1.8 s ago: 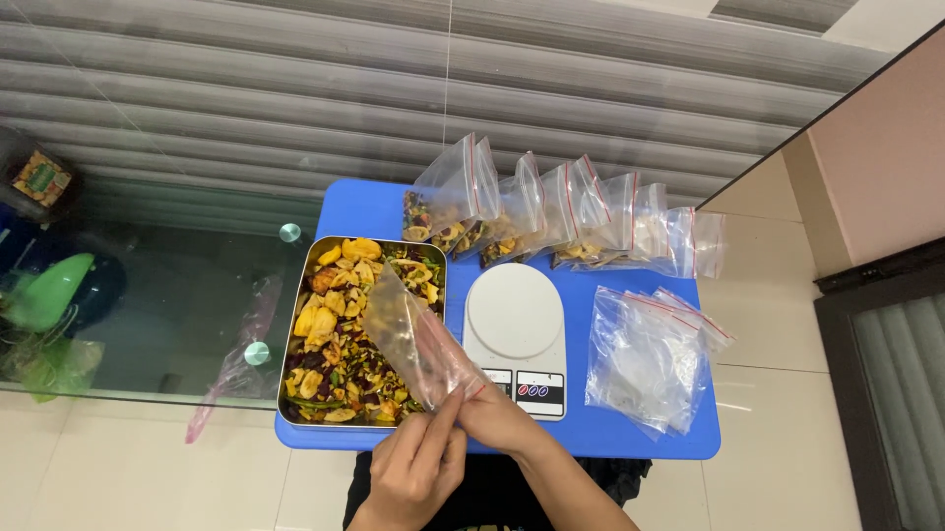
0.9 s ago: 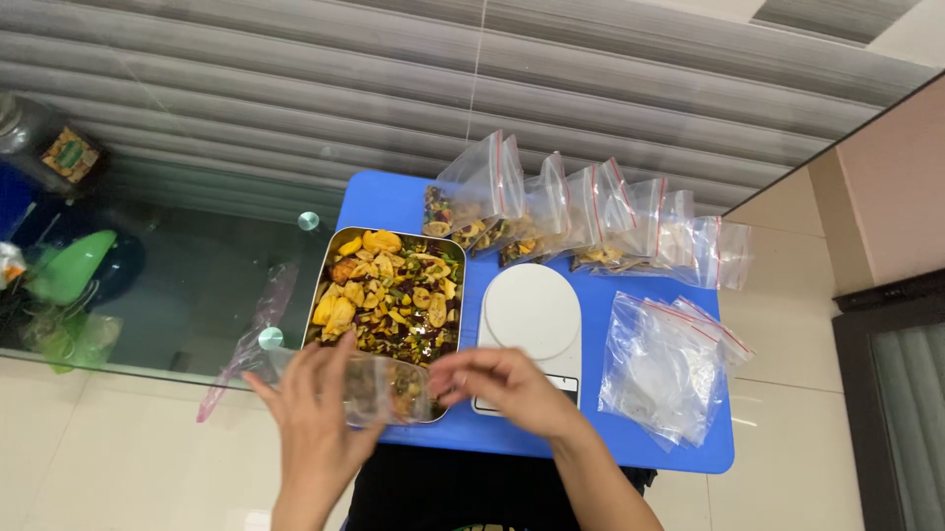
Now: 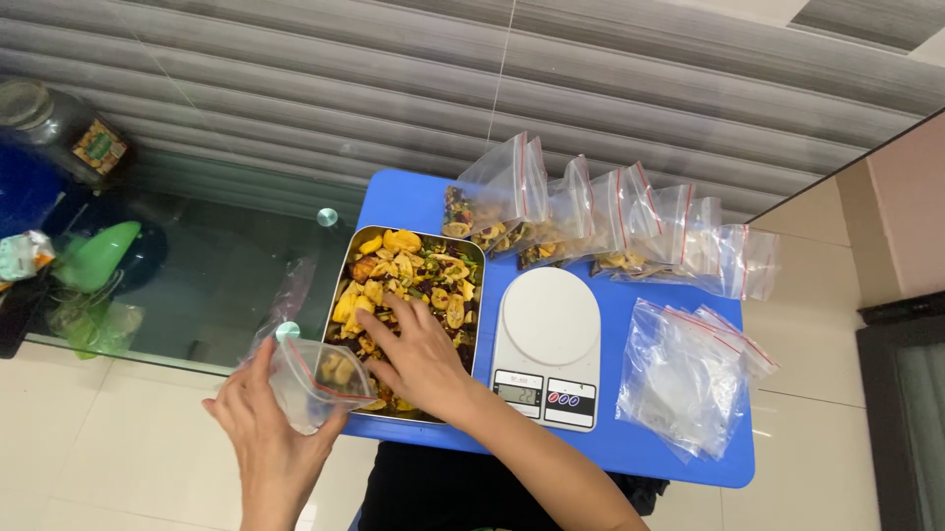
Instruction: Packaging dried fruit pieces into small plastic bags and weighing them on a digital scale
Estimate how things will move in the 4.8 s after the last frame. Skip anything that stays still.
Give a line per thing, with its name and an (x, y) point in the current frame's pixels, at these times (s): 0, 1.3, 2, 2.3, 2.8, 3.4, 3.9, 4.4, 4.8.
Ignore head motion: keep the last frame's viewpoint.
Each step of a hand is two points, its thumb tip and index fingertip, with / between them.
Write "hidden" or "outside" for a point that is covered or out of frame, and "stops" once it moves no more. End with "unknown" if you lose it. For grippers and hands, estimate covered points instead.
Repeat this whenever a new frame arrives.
clear zip bag with red seal: (307, 378) (349, 367) (367, 367) (367, 368) (372, 369) (328, 387) (347, 368) (373, 361) (383, 361)
left hand: (352, 411)/(270, 342) (382, 401)/(338, 323) (408, 396)/(371, 318) (416, 396)/(367, 316) (406, 396)/(354, 319) (377, 411)/(299, 332) (373, 397)/(311, 325) (408, 395)/(367, 310) (420, 390)/(375, 307)
right hand: (372, 362)/(361, 313) (417, 355)/(410, 328) (416, 361)/(400, 332) (424, 366)/(388, 330) (407, 371)/(393, 340) (424, 362)/(429, 301) (428, 351)/(425, 336) (431, 337)/(427, 318) (423, 347)/(400, 332)

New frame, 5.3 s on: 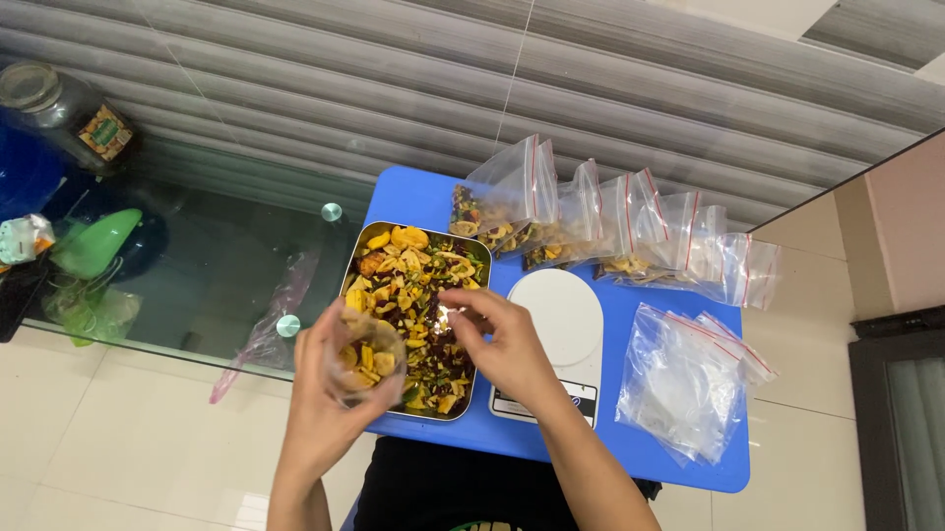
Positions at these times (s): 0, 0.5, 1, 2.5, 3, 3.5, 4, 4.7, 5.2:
clear zip bag with red seal: (363, 358) (349, 362) (354, 364) (355, 357) (470, 345) (594, 306) (582, 311) stops
left hand: (399, 390)/(344, 302) (389, 391)/(331, 306) (389, 390)/(322, 310) (390, 368)/(314, 302) (477, 397)/(403, 303) (426, 375)/(386, 320) (425, 378)/(395, 328) (414, 376)/(385, 332) (378, 370)/(365, 337)
right hand: (453, 323)/(440, 297) (433, 372)/(433, 327) (435, 349)/(429, 338) (413, 405)/(407, 340) (483, 357)/(470, 357) (604, 319)/(595, 306) (584, 335)/(578, 328) (582, 367)/(575, 367) (461, 377)/(450, 364)

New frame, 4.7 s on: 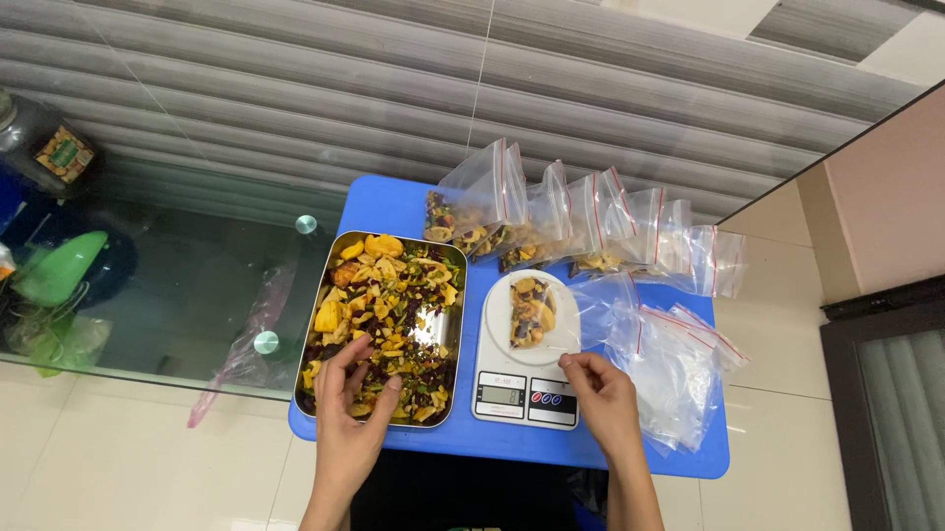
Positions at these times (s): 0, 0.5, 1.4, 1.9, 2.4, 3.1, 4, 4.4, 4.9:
yellow dried fruit slice: (328, 316) (328, 316) (335, 324) (521, 309) (643, 307) (563, 316) (563, 316) (563, 316) hidden
left hand: (398, 385)/(367, 341) (362, 381)/(347, 348) (330, 388)/(312, 356) (372, 367)/(361, 334) (411, 372)/(407, 344) (403, 376)/(401, 351) (384, 379)/(380, 354) (393, 381)/(393, 360) (408, 392)/(411, 367)
right hand: (567, 364)/(560, 364) (446, 382)/(435, 370) (343, 328)/(345, 315) (524, 325)/(527, 310) (657, 320)/(656, 317) (655, 313)/(643, 311) (601, 327)/(614, 303) (600, 336)/(618, 325) (571, 310)/(574, 299)

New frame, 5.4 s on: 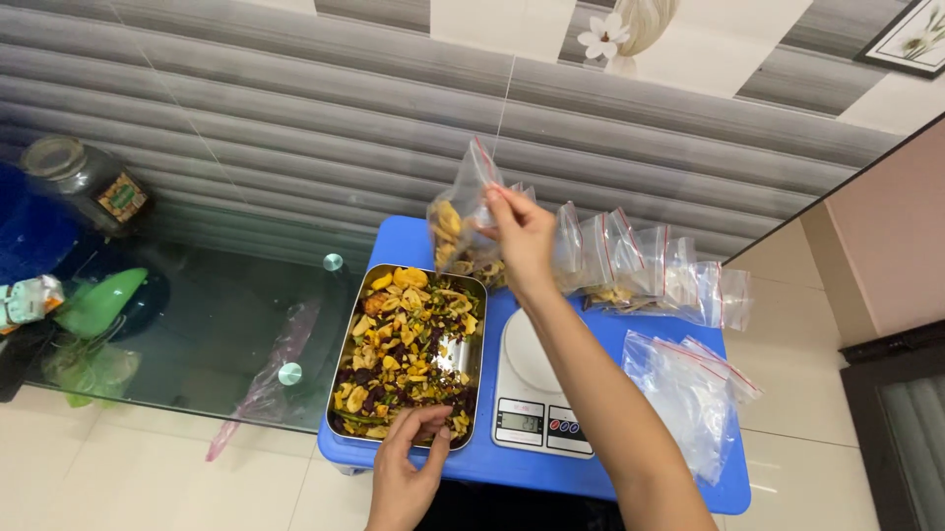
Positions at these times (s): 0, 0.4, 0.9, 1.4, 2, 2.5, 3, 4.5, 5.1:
clear zip bag with red seal: (682, 401) (682, 401) (682, 401) (677, 397) (680, 372) (530, 393) (486, 378) (449, 345) (452, 352)
left hand: (447, 436)/(450, 415) (436, 436)/(440, 415) (448, 428)/(450, 411) (468, 424)/(471, 406) (492, 429)/(498, 409) (486, 422)/(489, 396) (459, 435)/(461, 405) (451, 412)/(455, 399) (471, 431)/(481, 411)
right hand: (491, 196)/(486, 183) (484, 224)/(479, 219) (611, 347)/(610, 331) (646, 398)/(694, 381) (669, 398)/(729, 370) (557, 413)/(553, 377) (507, 387)/(502, 353) (474, 418)/(458, 362) (476, 410)/(465, 342)

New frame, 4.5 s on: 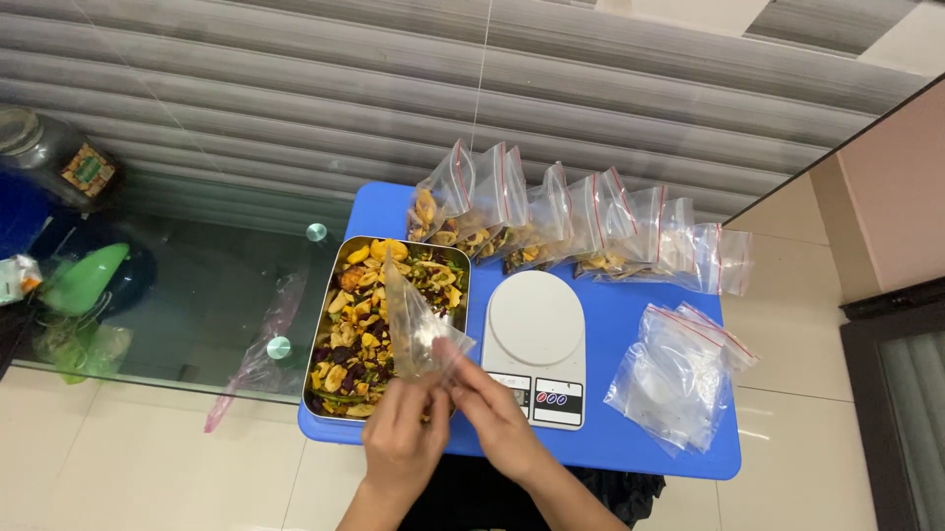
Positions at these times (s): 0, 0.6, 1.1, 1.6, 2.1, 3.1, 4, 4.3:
clear zip bag with red seal: (419, 324) (423, 332) (372, 400) (284, 402) (277, 404) (332, 386) (341, 378) (350, 376)
left hand: (433, 390)/(436, 378) (453, 410)/(462, 390) (432, 446)/(410, 364) (328, 422)/(259, 371) (330, 420)/(252, 376) (363, 421)/(316, 350) (395, 399)/(366, 327) (413, 397)/(378, 322)
right hand: (457, 396)/(440, 340) (460, 388)/(446, 319) (428, 441)/(411, 430) (424, 379)/(406, 352) (392, 393)/(379, 371) (409, 401)/(408, 321) (414, 381)/(399, 349) (414, 385)/(390, 335)

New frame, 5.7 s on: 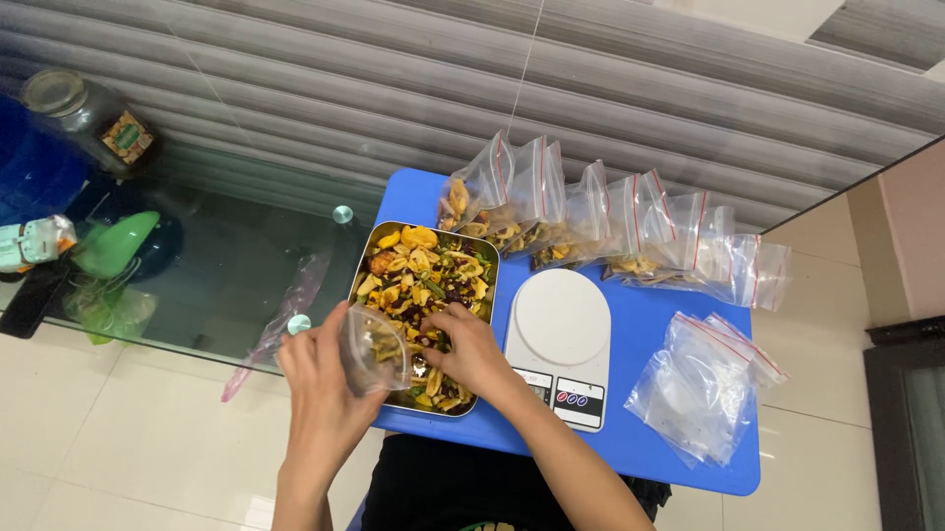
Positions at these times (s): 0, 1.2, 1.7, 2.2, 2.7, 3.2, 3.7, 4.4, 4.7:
clear zip bag with red seal: (369, 350) (372, 354) (355, 346) (340, 354) (364, 341) (374, 352) (380, 341) (334, 337) (396, 334)
left hand: (389, 372)/(346, 304) (423, 378)/(394, 298) (401, 378)/(328, 292) (389, 381)/(315, 302) (402, 367)/(334, 296) (431, 376)/(396, 295) (428, 369)/(372, 290) (381, 349)/(294, 294) (449, 356)/(342, 295)
right hand: (430, 356)/(428, 334) (434, 345)/(409, 316) (459, 314)/(449, 303) (435, 396)/(430, 338) (440, 360)/(435, 343) (435, 344)/(426, 322) (450, 308)/(438, 296) (432, 377)/(416, 334) (433, 382)/(427, 352)

